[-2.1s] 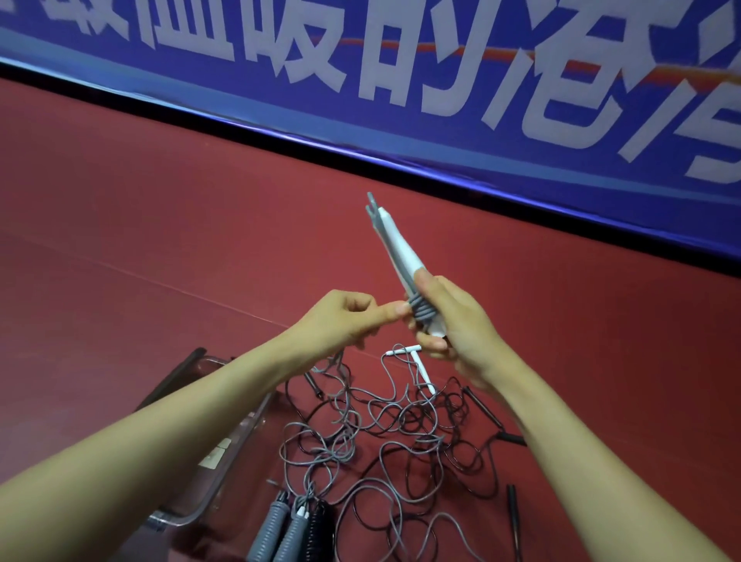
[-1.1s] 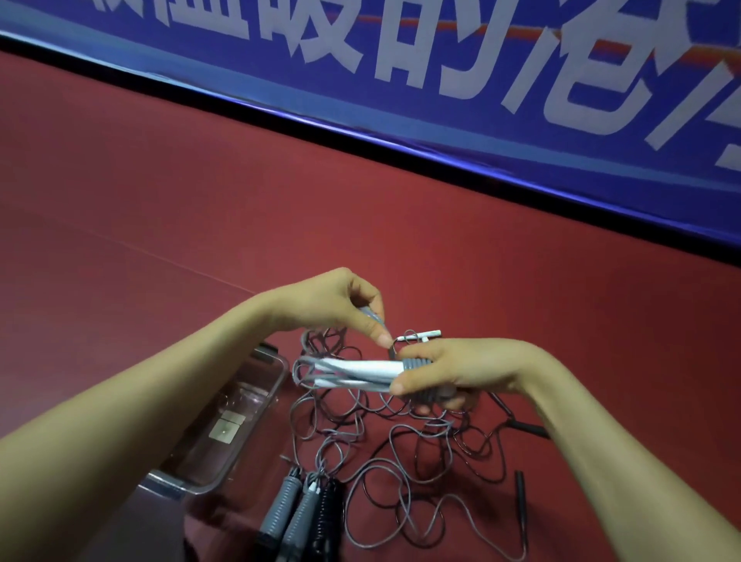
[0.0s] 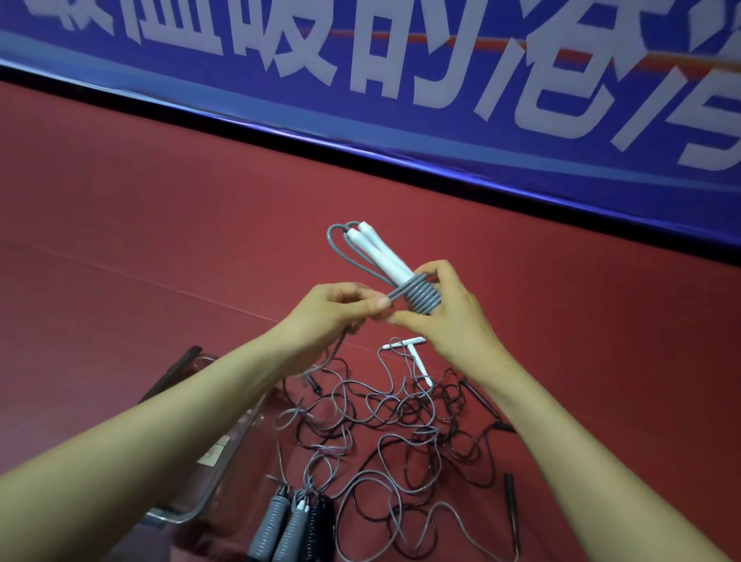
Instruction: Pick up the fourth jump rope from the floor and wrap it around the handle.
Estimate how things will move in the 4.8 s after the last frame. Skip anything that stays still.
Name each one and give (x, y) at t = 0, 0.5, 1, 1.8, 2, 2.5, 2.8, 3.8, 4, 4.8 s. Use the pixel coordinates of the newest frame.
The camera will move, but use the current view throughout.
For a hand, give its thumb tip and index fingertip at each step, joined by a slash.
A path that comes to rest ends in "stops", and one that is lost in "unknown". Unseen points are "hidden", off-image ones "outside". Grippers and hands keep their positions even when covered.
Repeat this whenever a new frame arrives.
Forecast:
gray jump rope with white handles: (408, 280) (422, 268) (386, 330) (409, 286) (413, 271) (404, 274) (396, 279) (379, 366) (393, 317) (415, 261)
left hand: (391, 306)/(390, 311) (385, 285)/(372, 320) (359, 317)/(362, 314) (386, 312)/(394, 324) (382, 296)/(376, 305) (383, 301)/(378, 307) (389, 292)/(343, 313) (363, 327)/(362, 321) (372, 314)/(366, 307) (376, 260)/(386, 301)
right hand: (380, 316)/(412, 280) (438, 249)/(400, 274) (386, 307)/(367, 347) (399, 293)/(408, 255) (399, 282)/(416, 250) (381, 307)/(401, 267) (405, 258)/(396, 285) (359, 347)/(370, 363) (371, 318)/(376, 315) (402, 270)/(413, 234)

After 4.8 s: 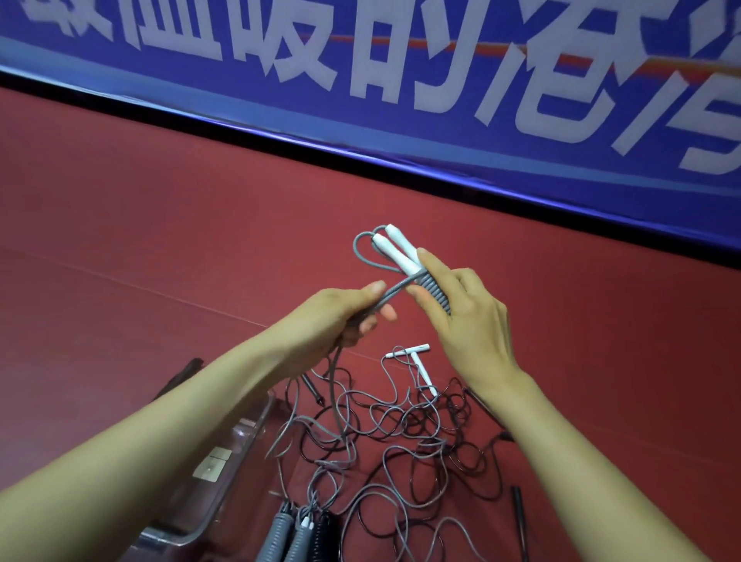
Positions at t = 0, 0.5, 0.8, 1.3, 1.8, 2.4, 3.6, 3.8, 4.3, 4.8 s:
gray jump rope with white handles: (426, 278) (405, 297) (410, 314) (420, 302) (412, 330) (395, 379) (430, 285) (433, 288) (433, 291) (416, 302)
left hand: (385, 277)/(396, 319) (389, 292)/(404, 282) (397, 305)/(407, 303) (386, 332)/(386, 338) (361, 319)/(364, 321) (364, 347)/(371, 344) (377, 284)/(377, 292) (380, 280)/(390, 309) (390, 314)/(385, 322) (388, 318)/(391, 322)
right hand: (412, 287)/(422, 249) (419, 276)/(386, 290) (407, 277)/(387, 306) (419, 269)/(402, 295) (407, 303)/(381, 335) (374, 364)/(377, 380) (407, 293)/(427, 256) (415, 294)/(433, 257) (418, 299)/(428, 260) (390, 316)/(399, 281)

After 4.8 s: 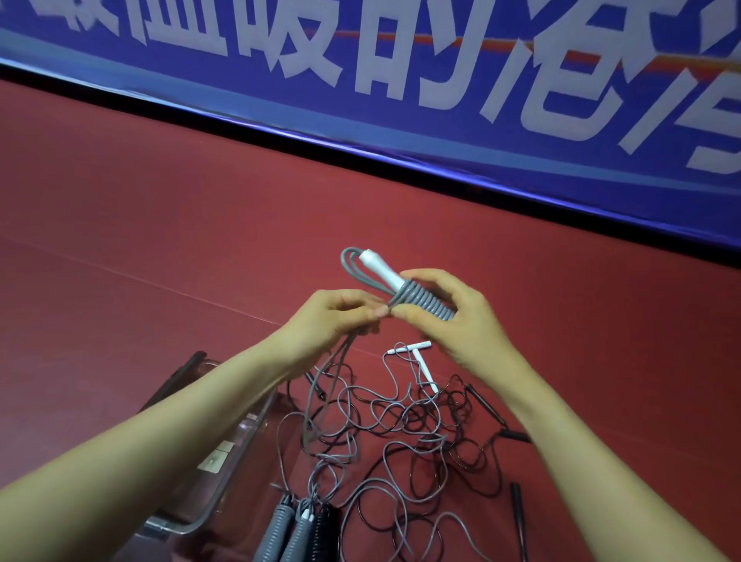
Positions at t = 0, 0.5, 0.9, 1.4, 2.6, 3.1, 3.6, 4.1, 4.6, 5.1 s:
gray jump rope with white handles: (417, 297) (419, 323) (417, 329) (419, 329) (444, 316) (401, 360) (424, 320) (426, 312) (419, 312) (419, 335)
left hand: (388, 313)/(392, 316) (401, 320)/(390, 333) (401, 321)/(408, 318) (407, 320)/(410, 305) (368, 299)/(370, 311) (368, 328)/(372, 335) (408, 320)/(399, 316) (382, 310)/(379, 318) (387, 314)/(387, 314) (396, 320)/(406, 309)
right hand: (391, 310)/(400, 275) (418, 287)/(404, 309) (408, 290)/(398, 311) (407, 290)/(399, 330) (445, 275)/(415, 329) (382, 325)/(370, 386) (405, 322)/(410, 282) (407, 312)/(418, 279) (392, 317)/(408, 278) (412, 289)/(400, 329)

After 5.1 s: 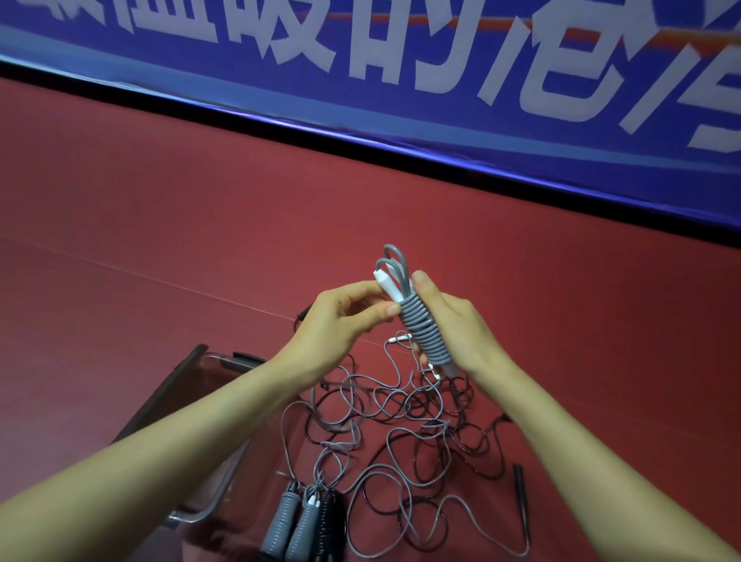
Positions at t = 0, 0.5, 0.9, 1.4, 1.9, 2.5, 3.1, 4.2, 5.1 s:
gray jump rope with white handles: (420, 322) (447, 308) (417, 345) (418, 323) (422, 309) (423, 333) (426, 324) (426, 302) (436, 326)
left hand: (397, 307)/(407, 296) (385, 298)/(396, 324) (373, 323)/(381, 322) (391, 318)/(388, 317) (395, 319)/(398, 329) (392, 316)/(404, 306) (360, 310)/(369, 320) (393, 316)/(402, 297) (364, 304)/(374, 315)
right hand: (411, 275)/(401, 316) (447, 262)/(429, 291) (398, 302)/(378, 333) (399, 320)/(396, 293) (406, 303)/(408, 264) (407, 285)/(402, 310) (414, 274)/(401, 302) (401, 298)/(416, 279) (418, 272)/(407, 305)

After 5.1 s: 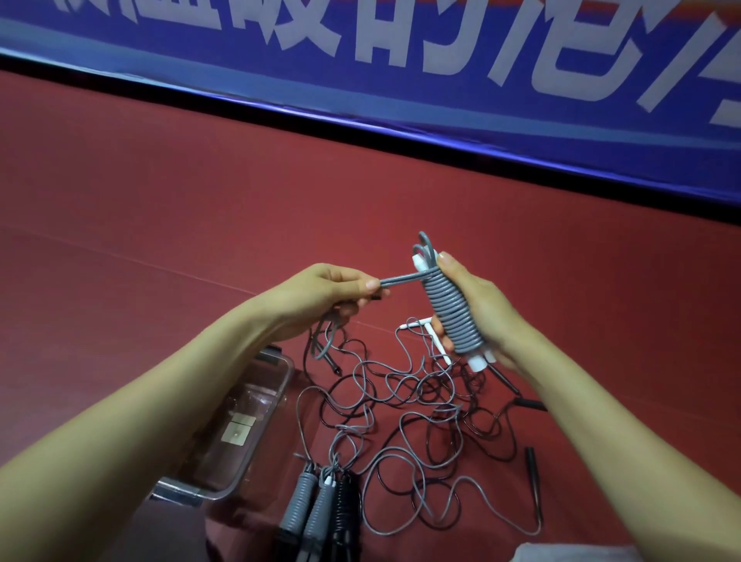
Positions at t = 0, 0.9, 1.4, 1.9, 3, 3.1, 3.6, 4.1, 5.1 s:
gray jump rope with white handles: (452, 308) (433, 300) (433, 289) (424, 306) (386, 311) (382, 314) (375, 314) (379, 314) (383, 316)
left hand: (379, 288)/(390, 299) (399, 297)/(406, 285) (405, 292)/(402, 283) (396, 279)/(391, 273) (391, 269)/(398, 264) (396, 273)/(404, 270) (385, 269)/(396, 265) (382, 266)/(387, 256) (415, 290)/(419, 258)
right hand: (433, 255)/(422, 288) (408, 294)/(443, 277) (419, 271)/(412, 249) (409, 270)/(396, 252) (412, 265)/(416, 232) (437, 248)/(445, 232) (397, 288)/(392, 290) (422, 259)/(432, 250) (434, 271)/(432, 257)

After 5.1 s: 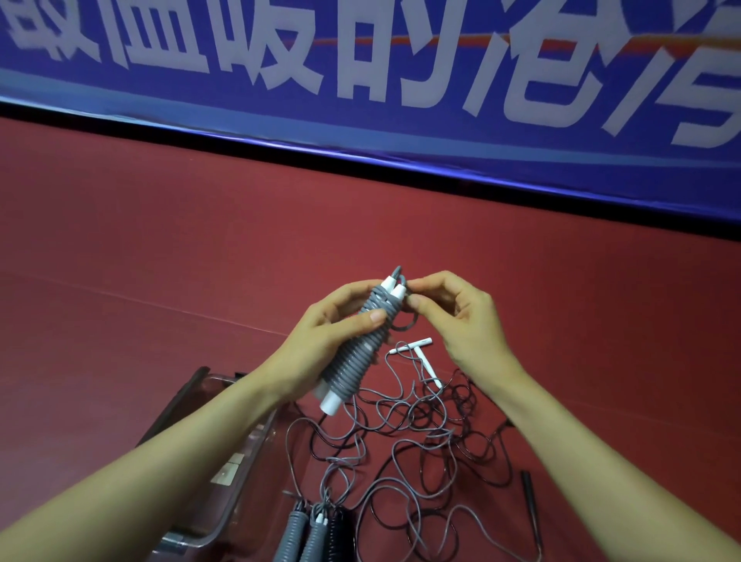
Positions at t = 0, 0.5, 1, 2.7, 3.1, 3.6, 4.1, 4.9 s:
left hand: (388, 320)/(392, 289) (396, 327)/(397, 295) (381, 332)/(396, 301) (386, 323)/(393, 292) (371, 295)/(385, 284) (387, 313)/(388, 291) (379, 303)/(386, 284) (376, 310)/(392, 299)
right hand: (408, 300)/(403, 288) (415, 300)/(409, 284) (403, 309)/(401, 302) (408, 303)/(418, 272) (412, 313)/(396, 261) (410, 290)/(405, 287) (416, 270)/(425, 261) (407, 306)/(409, 269)

